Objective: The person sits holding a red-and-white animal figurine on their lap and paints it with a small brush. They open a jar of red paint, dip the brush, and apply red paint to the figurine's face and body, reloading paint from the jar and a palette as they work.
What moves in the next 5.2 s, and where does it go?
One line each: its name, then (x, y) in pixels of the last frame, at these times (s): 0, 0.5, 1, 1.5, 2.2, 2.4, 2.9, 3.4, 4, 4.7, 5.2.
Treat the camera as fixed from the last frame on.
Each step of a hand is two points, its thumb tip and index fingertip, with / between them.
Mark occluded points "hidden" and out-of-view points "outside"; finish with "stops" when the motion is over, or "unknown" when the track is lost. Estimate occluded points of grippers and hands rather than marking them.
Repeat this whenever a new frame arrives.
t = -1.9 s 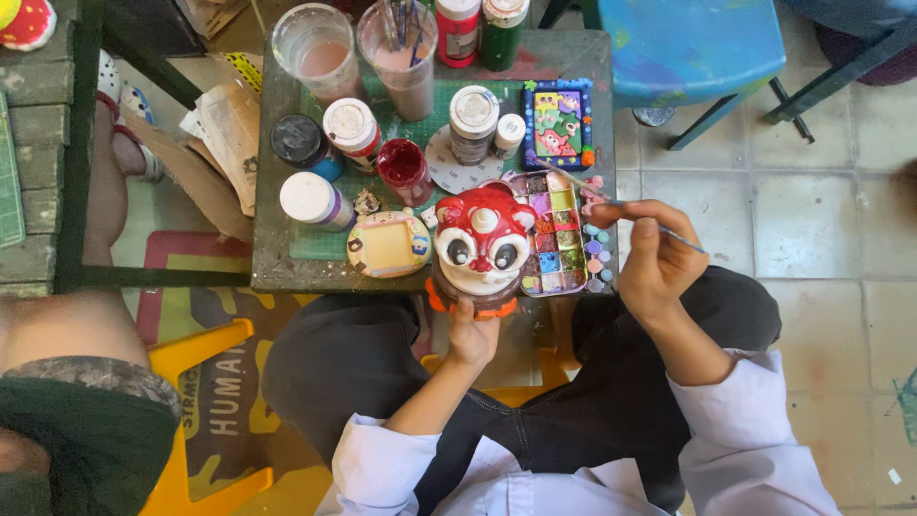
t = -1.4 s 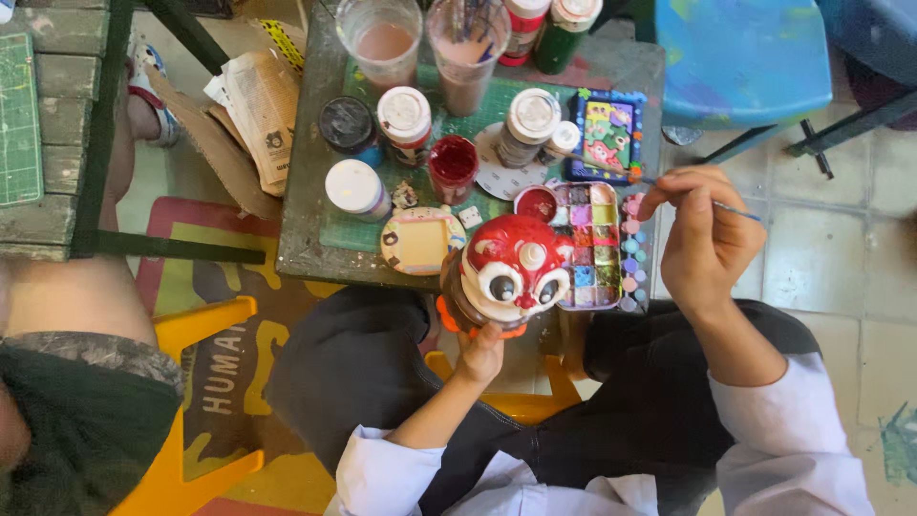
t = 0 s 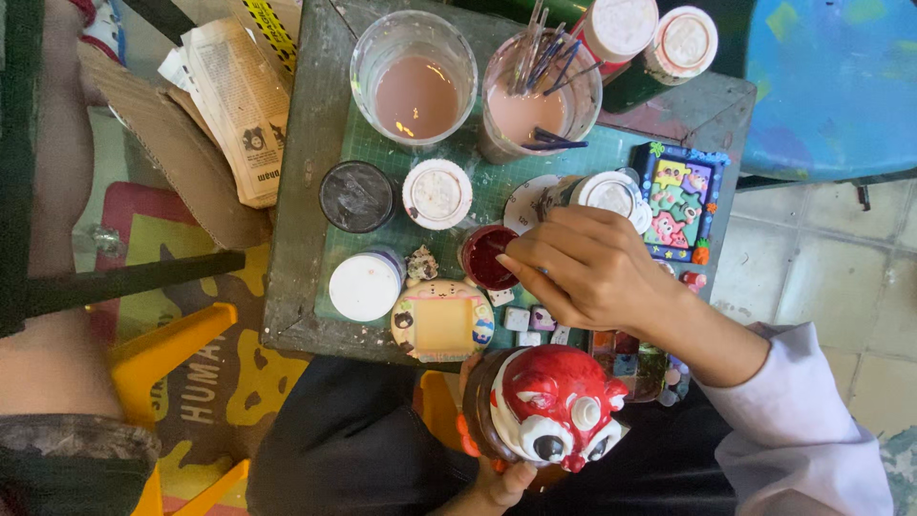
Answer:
red-and-white animal figurine: (542, 407) (544, 402) (516, 375) (530, 378) (537, 370) (537, 373) (524, 362) (559, 419) (558, 416) (533, 370) (543, 385)
thin blue-handled paintbrush: (542, 268) (541, 266) (753, 268) (560, 232) (650, 205) (739, 250) (836, 321) (561, 267) (540, 251) (763, 296) (537, 241)
left hand: (535, 464)/(523, 391) (534, 459)/(520, 385) (501, 415)/(512, 373) (517, 422)/(520, 363) (518, 413)/(520, 358) (516, 411)/(524, 360) (507, 406)/(517, 356) (531, 452)/(520, 377) (541, 475)/(499, 365) (512, 421)/(520, 379) (521, 439)/(520, 380)
right hand: (518, 269)/(514, 254) (522, 261)/(530, 254) (851, 244)/(808, 267) (518, 228)/(528, 220) (681, 191)/(658, 198) (817, 225)/(775, 239) (889, 312)/(845, 318) (552, 267)/(554, 263) (534, 255)/(538, 247) (844, 268)/(797, 292) (511, 242)/(516, 234)

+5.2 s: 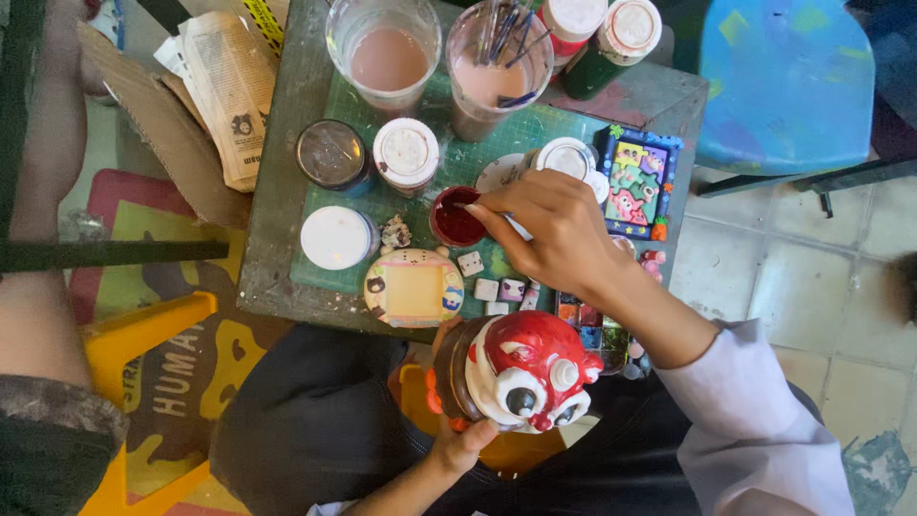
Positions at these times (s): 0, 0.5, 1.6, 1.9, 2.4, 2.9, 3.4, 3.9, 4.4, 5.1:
red-and-white animal figurine: (516, 371) (514, 366) (507, 342) (515, 346) stops
thin blue-handled paintbrush: (502, 214) (534, 207) (760, 462) (730, 492) (727, 488) (736, 486) (728, 485) (721, 491) (725, 494) (728, 494)
left hand: (493, 422)/(494, 368) (490, 415)/(493, 365) (464, 359)/(485, 322) (471, 362)/(490, 328) (475, 363)/(491, 327) stops
right hand: (478, 214)/(482, 207) (544, 209)/(550, 208) outside/(790, 465) outside/(729, 485) outside/(722, 483) outside/(725, 479) outside/(721, 480) outside/(721, 484) outside/(722, 485) outside/(721, 483)

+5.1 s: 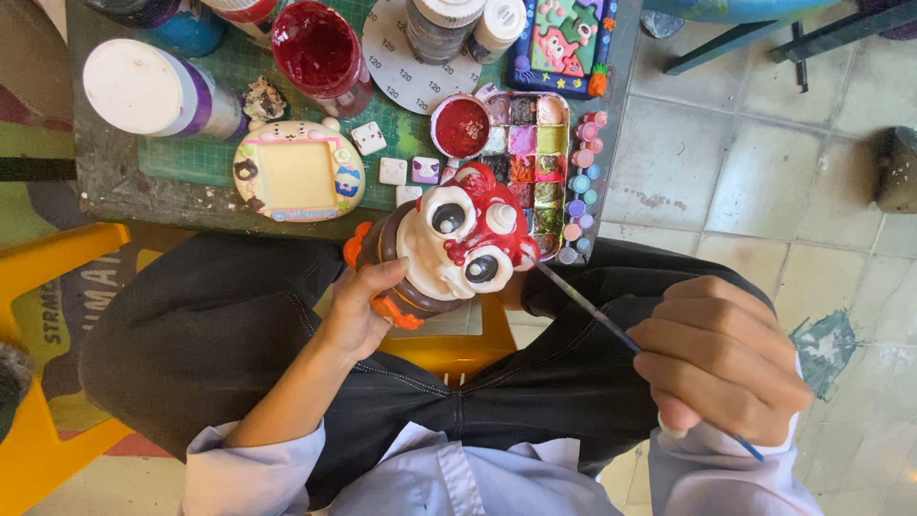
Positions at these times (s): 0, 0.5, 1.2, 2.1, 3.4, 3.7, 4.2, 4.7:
red-and-white animal figurine: (444, 245) (442, 248) (449, 248) (450, 247) (449, 258) stops
thin blue-handled paintbrush: (646, 358) (646, 362) (638, 370) (644, 371) (698, 292) (694, 283) (699, 280) (701, 281)
right hand: (658, 426)/(643, 349) (672, 433)/(645, 354) (664, 444)/(642, 360) (667, 437)/(642, 361) (767, 307)/(731, 279) (771, 288)/(726, 268) (771, 270)/(728, 262) (768, 266)/(722, 260)

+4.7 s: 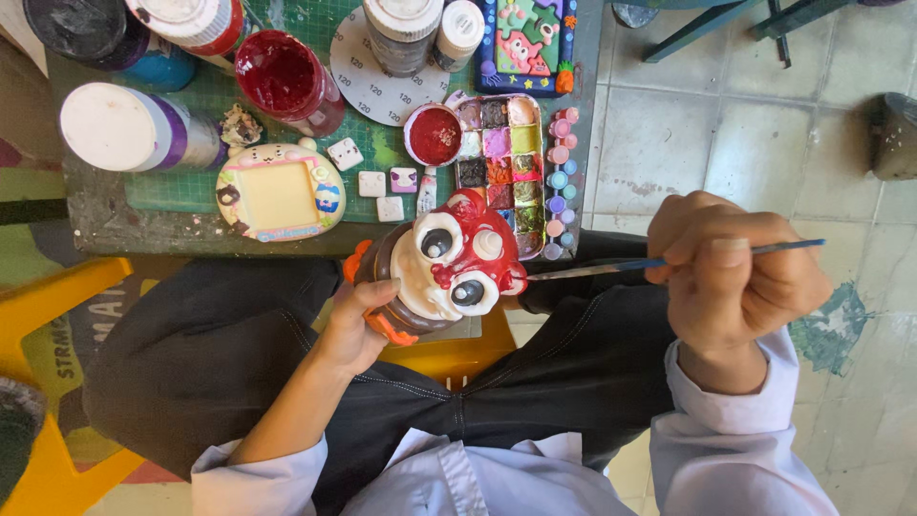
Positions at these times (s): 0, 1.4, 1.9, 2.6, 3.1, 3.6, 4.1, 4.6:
thin blue-handled paintbrush: (672, 261) (673, 268) (672, 268) (664, 271) (668, 275) (670, 262) (669, 263) (669, 285)
right hand: (732, 241)/(692, 239) (734, 248)/(692, 246) (738, 248)/(692, 249) (727, 256)/(685, 254) (726, 254)/(685, 254) (734, 244)/(693, 247) (733, 245)/(692, 248) (728, 271)/(689, 269)

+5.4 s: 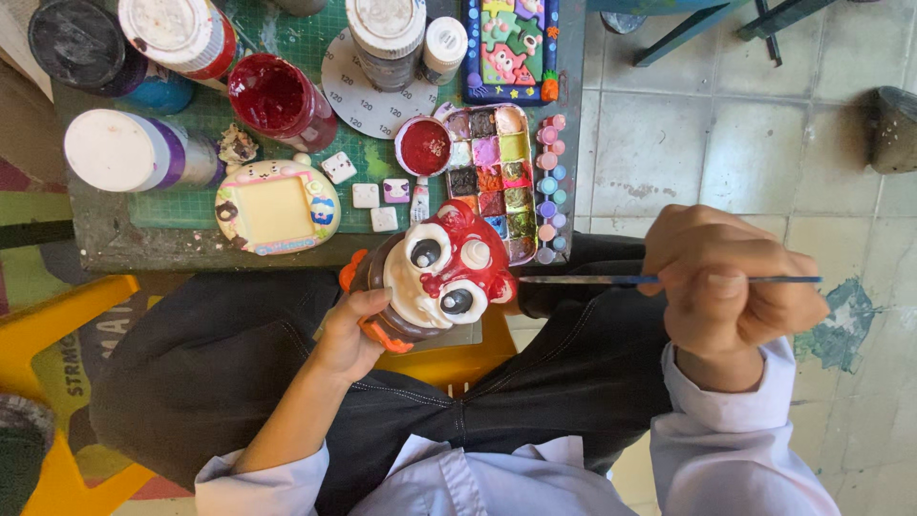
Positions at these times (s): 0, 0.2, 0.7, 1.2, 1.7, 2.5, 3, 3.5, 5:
red-and-white animal figurine: (428, 275) (427, 275) (426, 275) (420, 265) stops
thin blue-handled paintbrush: (665, 280) (651, 290) (641, 312) (702, 242) (622, 316) (581, 308) (607, 311) (574, 318) (579, 316)
left hand: (381, 293)/(410, 253) (381, 293)/(411, 256) (377, 293)/(407, 257) (389, 300)/(389, 241) (413, 316)/(342, 228) (423, 315)/(347, 227) stops
right hand: (716, 280)/(684, 267) (711, 289)/(682, 272) (695, 299)/(667, 283) (767, 235)/(721, 233) (660, 346)/(627, 309) (591, 344)/(592, 302) (608, 354)/(632, 311) (561, 366)/(593, 316) (569, 346)/(605, 313)

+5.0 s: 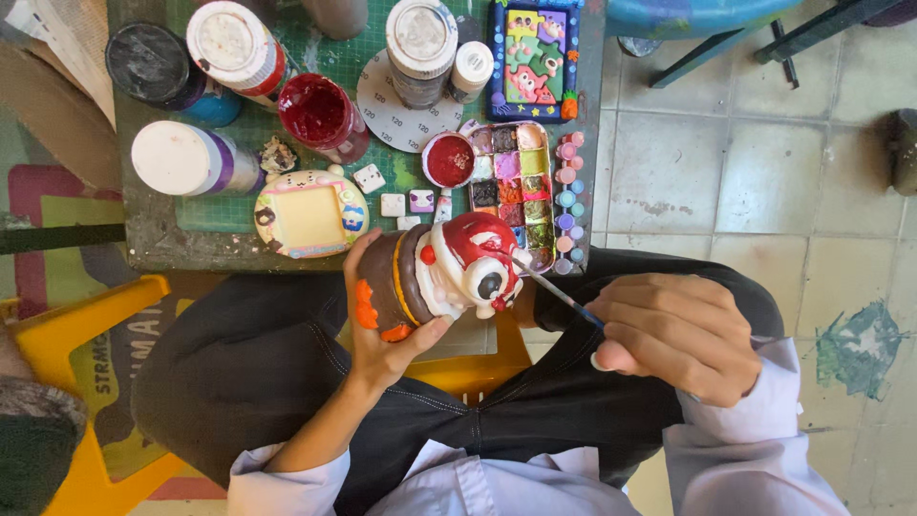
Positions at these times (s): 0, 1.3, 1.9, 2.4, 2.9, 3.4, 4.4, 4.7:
red-and-white animal figurine: (437, 274) (477, 321) stops
thin blue-handled paintbrush: (599, 324) (658, 321) (621, 328) (613, 334) (610, 337) (609, 341) (615, 332) (617, 333)
left hand: (442, 322)/(374, 234) (445, 341)/(456, 266) (449, 345)/(454, 267) (448, 347)/(452, 267) stops
right hand: (589, 353)/(625, 321) (662, 356)/(659, 313) (579, 358)/(614, 323) (568, 356)/(608, 324) (562, 358)/(606, 331) (561, 368)/(607, 336) (574, 346)/(610, 325) (578, 342)/(616, 327)

